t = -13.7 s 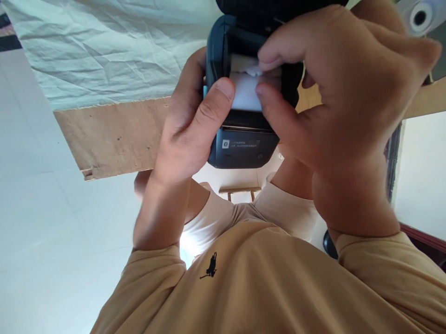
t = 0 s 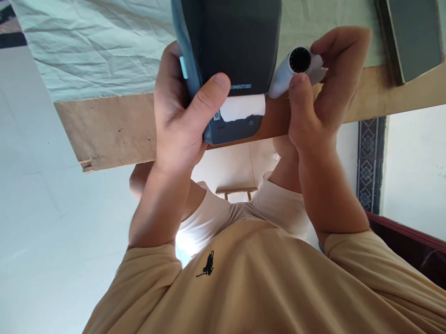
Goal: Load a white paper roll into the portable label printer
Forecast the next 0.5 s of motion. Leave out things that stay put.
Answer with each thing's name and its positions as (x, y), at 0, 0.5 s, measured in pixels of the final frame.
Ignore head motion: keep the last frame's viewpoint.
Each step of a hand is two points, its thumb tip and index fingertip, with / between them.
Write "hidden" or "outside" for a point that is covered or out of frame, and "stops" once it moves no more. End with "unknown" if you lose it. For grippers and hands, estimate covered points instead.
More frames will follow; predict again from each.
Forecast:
left hand: (227, 72)/(213, 55) (168, 43)/(211, 80)
right hand: (304, 78)/(306, 59) (303, 82)/(314, 47)

